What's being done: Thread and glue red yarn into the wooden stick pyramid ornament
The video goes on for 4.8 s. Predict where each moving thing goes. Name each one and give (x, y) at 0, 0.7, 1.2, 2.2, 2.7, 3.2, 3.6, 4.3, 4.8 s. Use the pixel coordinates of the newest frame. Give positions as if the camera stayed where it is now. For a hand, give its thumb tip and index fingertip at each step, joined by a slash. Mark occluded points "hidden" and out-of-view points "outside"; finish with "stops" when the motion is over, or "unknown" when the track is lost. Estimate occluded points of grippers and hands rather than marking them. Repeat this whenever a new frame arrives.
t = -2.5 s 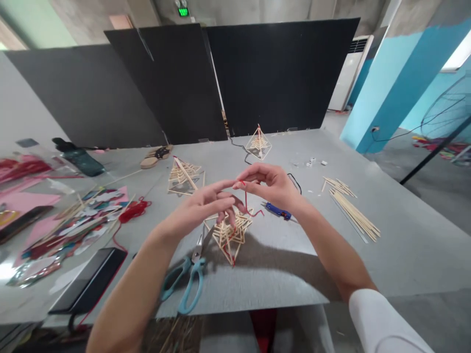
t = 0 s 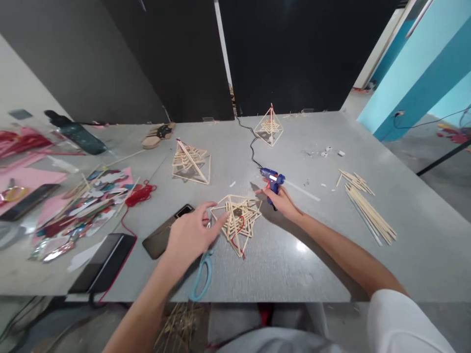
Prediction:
short red yarn piece: (208, 220) (232, 217) hidden hidden hidden hidden hidden hidden hidden
blue hot glue gun: (273, 178) (288, 205) (284, 216) (295, 216) (297, 219) (295, 217) (294, 214) (294, 213) (288, 228)
light blue scissors: (205, 263) (205, 263) (216, 248) (213, 252) (197, 249) (189, 251) stops
wooden stick pyramid ornament: (238, 220) (248, 228) (251, 228) (251, 228) (251, 228) (254, 226) (257, 227) (260, 229) (258, 218)
left hand: (226, 212)/(216, 208) (244, 214)/(245, 213) (215, 247)/(201, 236) (219, 254)/(202, 251) (203, 248)/(185, 248) (246, 240)/(244, 221) (248, 241)/(250, 217) (249, 240)/(247, 229) (240, 214)/(239, 209)
right hand: (261, 188)/(261, 184) (274, 212)/(272, 208) (270, 223)/(267, 215) (278, 218)/(276, 212) (277, 217)/(276, 210) (278, 218)/(277, 211) (279, 220)/(277, 213) (281, 218)/(282, 211) (274, 230)/(273, 227)

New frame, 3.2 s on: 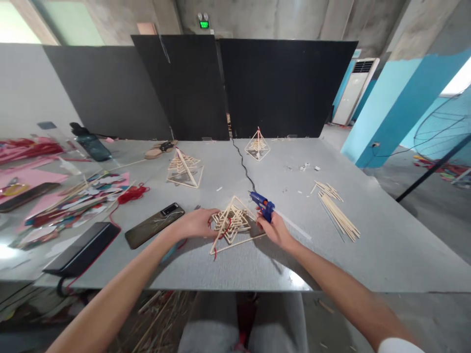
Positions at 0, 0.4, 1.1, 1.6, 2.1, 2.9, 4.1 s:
blue hot glue gun: (263, 204) (263, 204) (267, 202) (260, 213) (277, 197) (296, 186) (288, 189)
wooden stick pyramid ornament: (233, 224) (236, 225) (236, 224) (237, 216) (238, 214) (238, 213) (241, 221)
left hand: (223, 234)/(224, 219) (225, 235)/(230, 216) (224, 229)/(225, 224) (220, 208)/(221, 208) (219, 206)/(223, 203) (241, 190)/(236, 195) (225, 232)/(220, 221)
right hand: (254, 215)/(255, 210) (254, 216)/(255, 211) (256, 213)/(258, 209) (248, 222)/(249, 222) (263, 203)/(266, 200) (283, 191)/(284, 188) (277, 194)/(278, 193)

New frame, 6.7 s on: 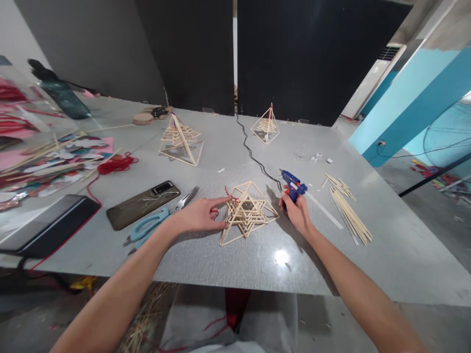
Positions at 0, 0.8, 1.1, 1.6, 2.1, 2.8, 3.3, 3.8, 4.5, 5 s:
short red yarn piece: (213, 213) (203, 208) (196, 219) (216, 209) (218, 211) hidden hidden hidden hidden hidden
blue hot glue gun: (293, 184) (307, 181) (304, 190) (284, 209) (281, 210) (281, 209) (281, 210) (282, 209) (282, 208) (288, 205)
left hand: (229, 224)/(232, 199) (216, 195)/(224, 194) (219, 195)/(222, 193) (233, 216)/(237, 203) (235, 215)/(239, 211) stops
right hand: (280, 191)/(282, 189) (291, 187)/(293, 184) (291, 192)/(290, 200) (280, 218)/(287, 222) stops

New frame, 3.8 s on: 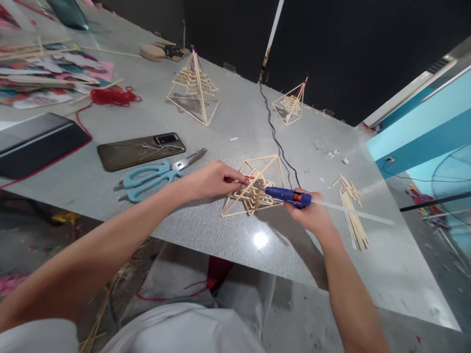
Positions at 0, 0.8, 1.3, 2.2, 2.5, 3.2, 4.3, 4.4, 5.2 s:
short red yarn piece: hidden hidden hidden (183, 204) (183, 244) (168, 308) (235, 224) (254, 212) (234, 198)
blue hot glue gun: (289, 196) (289, 196) (296, 194) (309, 191) stops
left hand: (240, 187)/(246, 187) (241, 187)/(247, 187) (241, 187)/(246, 188) (228, 184)/(233, 179) (253, 201)/(253, 197) (267, 191)/(266, 191) (230, 215)/(233, 213) (236, 239)/(238, 239) (232, 164)/(234, 165)

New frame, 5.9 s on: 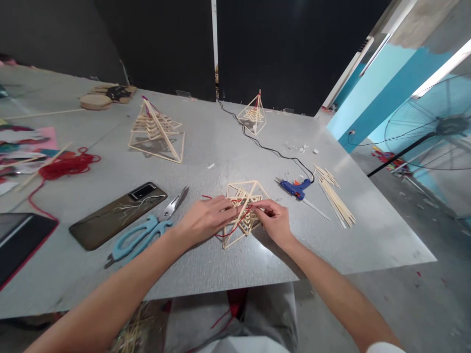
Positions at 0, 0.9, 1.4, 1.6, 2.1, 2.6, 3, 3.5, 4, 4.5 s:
left hand: (234, 215)/(236, 216) (235, 216)/(244, 212) (236, 216)/(241, 214) (236, 216)/(241, 213) (236, 217)/(244, 212) (236, 216)/(245, 211) (233, 218)/(243, 212) (237, 217)/(244, 214) (241, 208)/(244, 210) (242, 207)/(243, 212)

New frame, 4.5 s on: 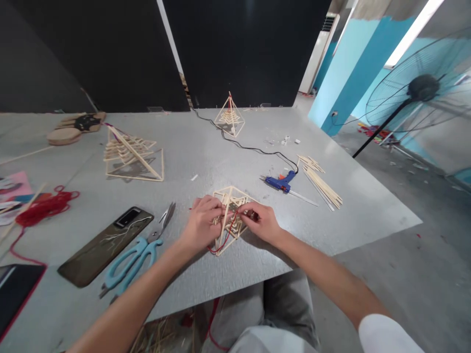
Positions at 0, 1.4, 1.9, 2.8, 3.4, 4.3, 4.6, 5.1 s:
blue hot glue gun: (279, 182) (279, 182) (280, 184) (285, 209) (272, 228) (278, 231) (275, 229) (274, 227)
left hand: (228, 212)/(231, 217) (225, 221)/(228, 223) (224, 216)/(232, 216) (225, 217)/(232, 215) (228, 221)/(233, 215) stops
right hand: (240, 215)/(236, 214) (253, 217)/(244, 216) (296, 180)/(281, 178) (278, 194)/(283, 196) (268, 206)/(266, 210) stops

